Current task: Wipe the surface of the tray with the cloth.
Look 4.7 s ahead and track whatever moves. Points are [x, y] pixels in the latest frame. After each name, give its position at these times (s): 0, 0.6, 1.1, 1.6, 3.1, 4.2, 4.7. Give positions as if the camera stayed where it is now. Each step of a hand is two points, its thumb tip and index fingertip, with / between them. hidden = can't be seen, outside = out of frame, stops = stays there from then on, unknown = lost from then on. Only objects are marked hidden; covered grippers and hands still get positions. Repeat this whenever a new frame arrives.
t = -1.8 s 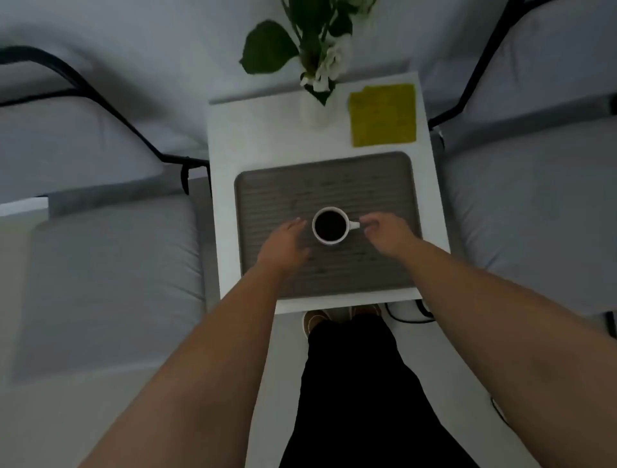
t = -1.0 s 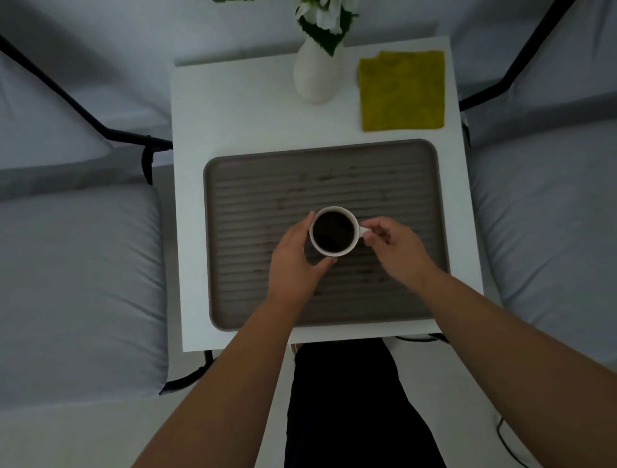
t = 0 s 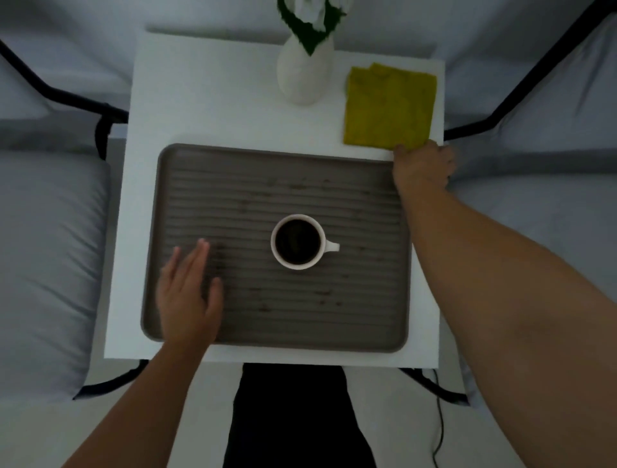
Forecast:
yellow cloth: [389, 107] [413, 111] [345, 184] [300, 163] [227, 185] [221, 203] [200, 206]
gray-brown ribbed tray: [280, 247] [280, 247] [280, 247] [273, 236] stops
left hand: [216, 277]/[201, 243] [185, 295]/[164, 265] [184, 295]/[167, 265] [151, 279]/[137, 239] [153, 279]/[132, 245] stops
right hand: [403, 147]/[426, 148] [457, 88]/[463, 88] [321, 214]/[314, 193] [288, 188]/[278, 179] [218, 186]/[206, 185] [212, 231]/[216, 202] [204, 231]/[200, 205]

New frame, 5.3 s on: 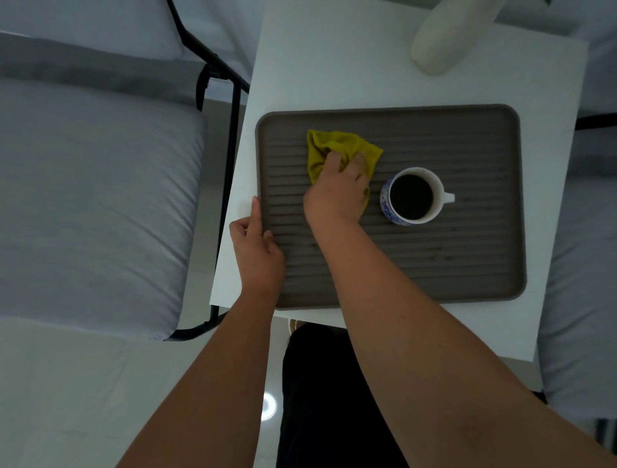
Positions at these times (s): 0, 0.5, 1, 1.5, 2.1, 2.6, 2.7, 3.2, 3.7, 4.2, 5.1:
yellow cloth: [340, 162] [347, 158] [306, 194] [303, 221] [305, 234] [310, 223] [302, 217] [299, 207] [346, 194] [326, 222] [377, 249]
right hand: [320, 189]/[335, 156] [320, 185]/[341, 152] [315, 224]/[301, 188] [307, 258]/[296, 227] [303, 269]/[296, 237] [306, 258]/[300, 222] [294, 248]/[287, 213] [291, 235]/[285, 204] [326, 221]/[341, 188] [338, 253]/[320, 219] [373, 269]/[374, 249]

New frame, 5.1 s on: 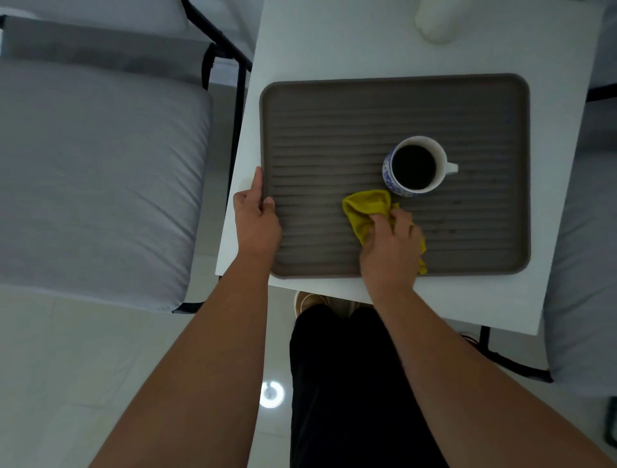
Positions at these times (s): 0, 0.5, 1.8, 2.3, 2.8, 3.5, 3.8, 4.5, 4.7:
yellow cloth: [380, 222] [333, 208] [321, 195] [415, 238] [408, 239] [373, 239] [487, 240] [379, 240] [401, 236]
right hand: [376, 242]/[377, 221] [332, 234]/[338, 217] [308, 212]/[302, 186] [395, 245]/[387, 227] [391, 252]/[379, 238] [356, 259]/[342, 250] [471, 251]/[455, 243] [362, 257]/[347, 251] [380, 238]/[374, 221]

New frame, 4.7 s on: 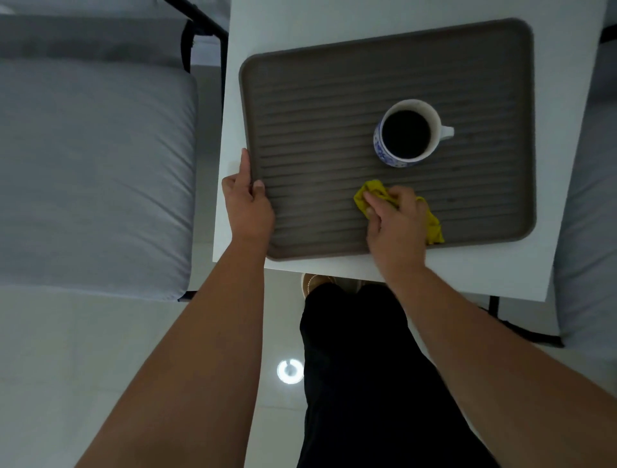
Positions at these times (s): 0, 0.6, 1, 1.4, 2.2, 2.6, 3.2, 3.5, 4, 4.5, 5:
yellow cloth: [397, 209] [425, 198] [436, 203] [421, 209] [479, 213] [486, 197] [465, 185] [493, 165] [470, 160] [467, 127] [451, 119]
gray-brown ribbed tray: [389, 140] [389, 144] [386, 145] [380, 148] [375, 147] [375, 148] [376, 151] [374, 152] [376, 153] stops
right hand: [375, 214]/[369, 196] [409, 207]/[404, 181] [416, 205]/[423, 183] [399, 216]/[393, 196] [468, 229]/[456, 206] [472, 183]/[472, 177] [455, 178]/[452, 174] [502, 138]/[500, 133] [469, 140]/[463, 138] [464, 108]/[451, 105] [437, 106]/[425, 107]

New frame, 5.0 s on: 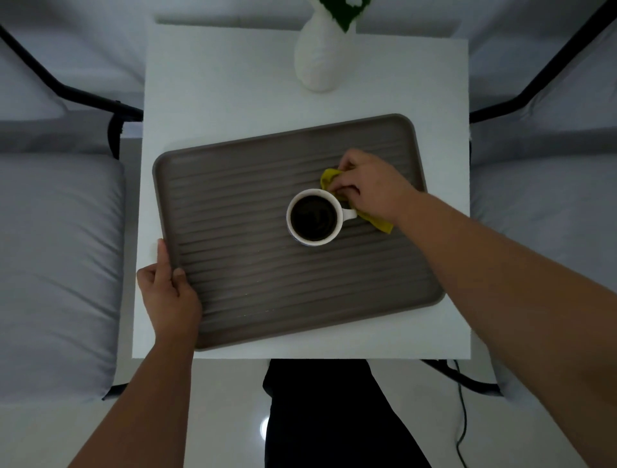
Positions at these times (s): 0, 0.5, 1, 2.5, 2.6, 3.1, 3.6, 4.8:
yellow cloth: [355, 198] [388, 201] [364, 159] [221, 255] [255, 255] [231, 262] [296, 264] [241, 295]
right hand: [340, 188]/[331, 188] [371, 193]/[362, 194] [357, 142]/[348, 137] [214, 282]/[188, 251] [250, 290]/[229, 251] [216, 295]/[196, 267] [281, 296]/[275, 260] [235, 327]/[209, 324]

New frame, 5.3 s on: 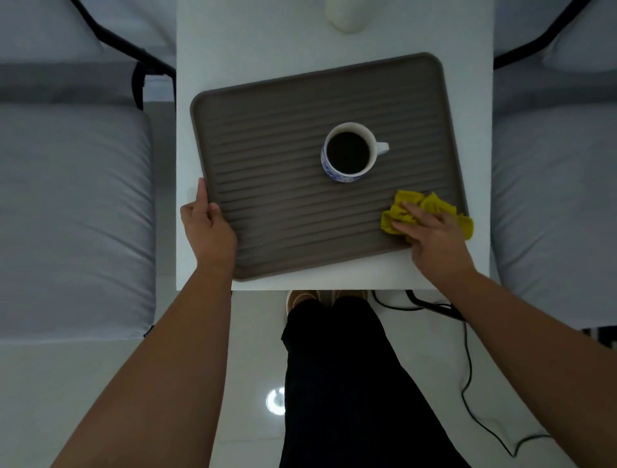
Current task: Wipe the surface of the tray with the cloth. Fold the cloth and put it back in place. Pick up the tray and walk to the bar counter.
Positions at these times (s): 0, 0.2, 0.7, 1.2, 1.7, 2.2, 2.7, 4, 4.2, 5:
yellow cloth: [425, 215] [413, 213] [428, 221] [423, 223] [390, 244] [385, 245] [389, 248] outside outside [478, 14]
gray-brown ribbed tray: [330, 167] [331, 166] [343, 163] stops
left hand: [209, 206]/[198, 182] [217, 210]/[199, 186] [402, 229]/[394, 212] [404, 233]/[406, 235] [382, 253]/[369, 245] [363, 249]/[364, 248] [360, 259]/[346, 266] outside outside [370, 70]/[377, 61]
right hand: [421, 236]/[394, 226] [429, 225]/[416, 195] [460, 220]/[457, 197] [423, 203]/[401, 184] [413, 255]/[392, 228] [397, 237]/[393, 235] [377, 226]/[365, 204] outside outside [490, 120]/[483, 106]

